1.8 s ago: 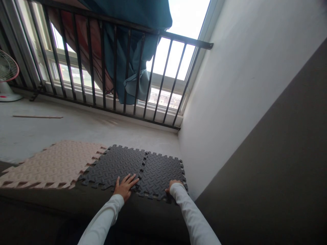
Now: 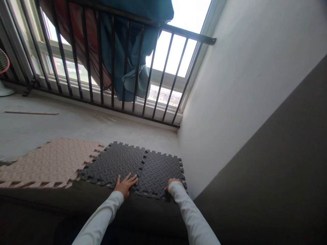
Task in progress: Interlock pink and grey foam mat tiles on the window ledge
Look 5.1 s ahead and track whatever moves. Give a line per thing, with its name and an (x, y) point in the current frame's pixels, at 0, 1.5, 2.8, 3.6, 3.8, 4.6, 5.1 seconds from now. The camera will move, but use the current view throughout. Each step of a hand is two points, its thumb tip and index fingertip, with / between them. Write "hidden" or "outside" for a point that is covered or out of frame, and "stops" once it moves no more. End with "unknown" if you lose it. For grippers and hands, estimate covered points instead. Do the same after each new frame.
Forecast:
pink foam mat tile: (52, 163) (52, 163) (52, 163) (52, 163) (52, 163) (51, 161) (146, 155)
left hand: (123, 191)/(138, 179) (142, 178)/(143, 170) (149, 162)/(149, 156) (142, 184)/(138, 175) (139, 184)/(135, 175) (64, 172)/(57, 172) (150, 188)/(156, 174)

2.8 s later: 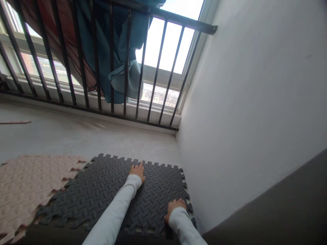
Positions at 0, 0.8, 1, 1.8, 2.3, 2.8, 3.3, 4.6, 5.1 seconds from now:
pink foam mat tile: (28, 189) (28, 189) (28, 189) (0, 194) (138, 172) (159, 165) (161, 159) (162, 151) (162, 151)
left hand: (143, 177)/(143, 168) (134, 214)/(129, 199) (129, 215)/(124, 200) (12, 213)/(2, 214) (144, 222)/(151, 199) (121, 215)/(112, 193) (120, 218)/(112, 194) (120, 219)/(112, 194) unknown
right hand: (166, 221)/(171, 203) (166, 218)/(170, 206) (166, 218)/(169, 205) (165, 219)/(169, 204) (165, 218)/(170, 204) (160, 193)/(163, 181) (149, 175)/(157, 165) (151, 160)/(157, 157) (151, 161)/(157, 157)

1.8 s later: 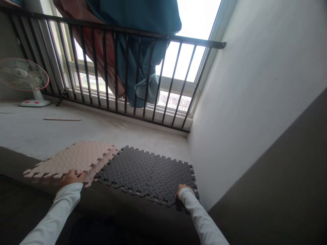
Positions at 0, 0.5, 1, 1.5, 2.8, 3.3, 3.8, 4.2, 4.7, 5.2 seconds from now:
pink foam mat tile: (76, 162) (156, 161) (172, 160) (174, 155) (175, 149) stops
left hand: (85, 172)/(79, 172) (160, 194)/(166, 180) (142, 190)/(136, 175) stops
right hand: (176, 199)/(179, 190) (176, 199)/(181, 191) (172, 180)/(175, 172) (164, 166)/(170, 160) (165, 155)/(170, 154) (165, 156)/(170, 154) (163, 156)/(169, 153) (166, 159)/(173, 156) (175, 162)/(183, 161) (166, 161)/(170, 158)

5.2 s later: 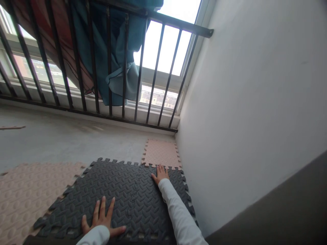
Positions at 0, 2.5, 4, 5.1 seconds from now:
pink foam mat tile: (28, 195) (59, 154) (126, 146) (126, 147)
left hand: (122, 223)/(113, 200) (74, 162)/(71, 159) (141, 162)/(141, 163) (142, 169)/(139, 162)
right hand: (152, 171)/(158, 164) (138, 181)/(147, 167) stops

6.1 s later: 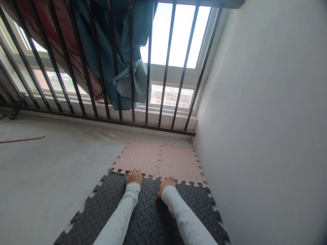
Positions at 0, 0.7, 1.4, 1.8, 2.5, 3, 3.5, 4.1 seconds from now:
left hand: (140, 175)/(140, 174) (140, 180)/(138, 173) (125, 173)/(125, 173) (126, 178)/(125, 171) (114, 176)/(118, 171) (133, 189)/(125, 175) (134, 194)/(127, 177) (134, 196)/(127, 177)
right hand: (155, 203)/(165, 180) (155, 202)/(164, 180) (156, 202)/(164, 180) (155, 203)/(164, 181) (155, 202)/(165, 180) (155, 203)/(165, 179) (152, 159)/(159, 152) (154, 149)/(160, 145)

